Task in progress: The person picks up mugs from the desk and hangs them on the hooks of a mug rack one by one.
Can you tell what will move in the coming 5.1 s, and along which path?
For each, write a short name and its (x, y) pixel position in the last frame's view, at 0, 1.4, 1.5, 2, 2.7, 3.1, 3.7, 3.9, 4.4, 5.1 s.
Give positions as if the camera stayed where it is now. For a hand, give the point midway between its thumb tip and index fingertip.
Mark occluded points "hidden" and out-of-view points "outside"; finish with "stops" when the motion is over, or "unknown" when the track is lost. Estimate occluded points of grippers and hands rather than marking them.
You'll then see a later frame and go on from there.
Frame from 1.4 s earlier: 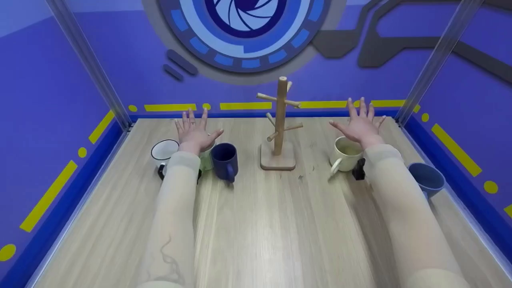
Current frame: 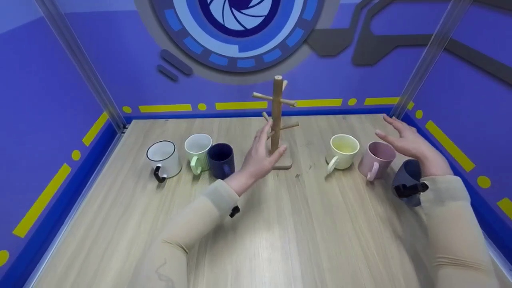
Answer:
light blue mug: (407, 181) (407, 181) (410, 181) (410, 184) (397, 193) (382, 190) (340, 171) (324, 166) (289, 154) (273, 151)
left hand: (281, 135) (368, 183) (372, 186) (382, 198) (388, 191) (379, 177) (337, 154) (322, 149) (277, 146) (259, 150)
right hand: (381, 128) (417, 178) (416, 178) (416, 184) (408, 189) (393, 187) (349, 175) (334, 171) (300, 158) (283, 154)

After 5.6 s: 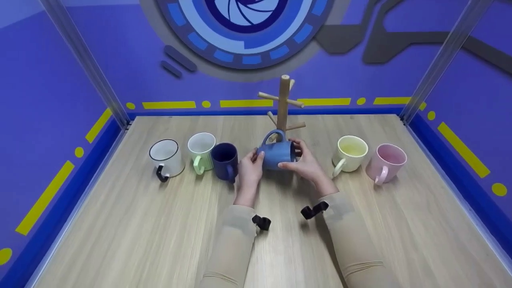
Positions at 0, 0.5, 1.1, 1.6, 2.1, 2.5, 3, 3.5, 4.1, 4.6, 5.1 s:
light blue mug: (276, 154) (280, 153) (282, 156) (282, 155) (273, 149) (273, 148) (274, 143) (263, 143) stops
left hand: (263, 153) (268, 143) (280, 138) (277, 136) (276, 132) (276, 128) (277, 127) (292, 138) (297, 146) stops
right hand: (287, 154) (288, 154) (299, 136) (299, 132) (299, 141) (296, 145) (292, 146) (294, 147) (328, 148) (379, 153) (379, 162)

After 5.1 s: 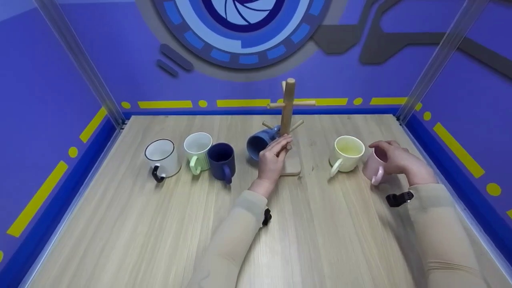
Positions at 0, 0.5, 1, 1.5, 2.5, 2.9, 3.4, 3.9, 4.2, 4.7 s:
pink mug: (375, 165) (381, 165) (353, 167) (307, 169) (298, 158) (298, 157) (292, 156) (291, 155) (296, 155) (298, 156)
left hand: (294, 145) (294, 145) (294, 146) (289, 147) (289, 165) (290, 167) (287, 166) (282, 158) (295, 147) (296, 147)
right hand: (375, 162) (384, 165) (363, 165) (319, 165) (306, 156) (305, 157) (301, 156) (299, 158) (299, 158) (310, 132)

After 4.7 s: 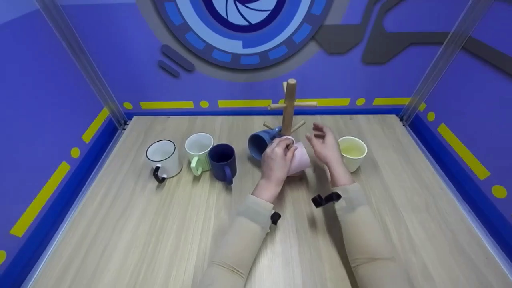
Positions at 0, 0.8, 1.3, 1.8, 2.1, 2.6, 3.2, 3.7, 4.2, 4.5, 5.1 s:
light blue mug: (259, 142) (267, 133) (283, 132) (301, 137) (305, 134) (305, 140) stops
pink mug: (298, 158) (289, 159) (280, 160) (273, 154) (274, 150) (270, 145) stops
cream mug: (352, 153) (352, 153) (352, 153) (352, 153) (352, 153) (352, 153) (352, 153) (352, 153) (346, 156) (349, 157) (320, 167)
left hand: (297, 148) (288, 145) (276, 140) (273, 132) (274, 129) (284, 133) (297, 150) (298, 150) (298, 150) (298, 150) (293, 152)
right hand: (311, 132) (301, 133) (301, 141) (297, 148) (294, 148) (293, 148) (321, 145) (351, 153) (350, 155) (351, 157) (329, 165)

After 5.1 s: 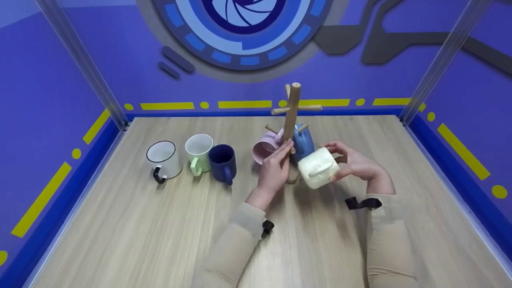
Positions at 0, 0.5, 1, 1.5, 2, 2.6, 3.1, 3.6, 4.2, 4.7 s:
cream mug: (318, 168) (307, 170) (304, 171) (299, 170) (296, 169) (293, 168) stops
navy mug: (222, 163) (222, 163) (222, 163) (222, 163) (222, 163) (222, 163) (222, 163) (224, 158) (231, 166) (240, 166)
left hand: (293, 152) (298, 176) (299, 178) (296, 177) (292, 174) (288, 176) (249, 175) (233, 176) (224, 170) (234, 167)
right hand: (328, 166) (318, 168) (317, 174) (312, 169) (308, 170) (306, 172) (306, 173) (310, 169) (319, 149) (281, 166)

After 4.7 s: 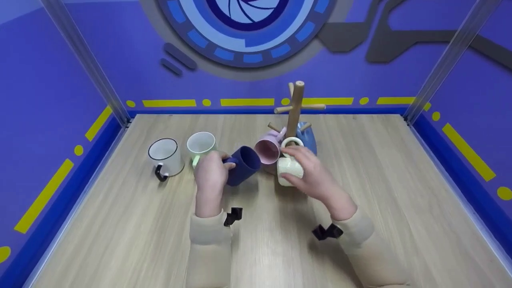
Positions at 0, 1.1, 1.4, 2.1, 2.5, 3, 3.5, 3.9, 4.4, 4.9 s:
light blue mug: (307, 139) (307, 139) (307, 139) (307, 139) (307, 139) (307, 139) (307, 139) (311, 146) (307, 160) (299, 165)
cream mug: (289, 168) (289, 168) (289, 168) (289, 168) (289, 168) (289, 168) (289, 168) (287, 172) (276, 169) (269, 161)
navy mug: (242, 165) (266, 165) (272, 154) (280, 132) (284, 131) (291, 131) (287, 134) (287, 133) (277, 125) (274, 124)
wooden mug rack: (292, 130) (292, 130) (292, 130) (292, 130) (292, 130) (292, 130) (292, 130) (297, 112) (295, 129) (291, 132)
left hand: (236, 165) (253, 147) (261, 152) (270, 138) (270, 136) (285, 111) (287, 110) (284, 107) (284, 101) (282, 97)
right hand: (283, 165) (279, 170) (287, 159) (294, 133) (294, 133) (297, 133) (316, 108) (314, 113) (307, 122) (294, 123)

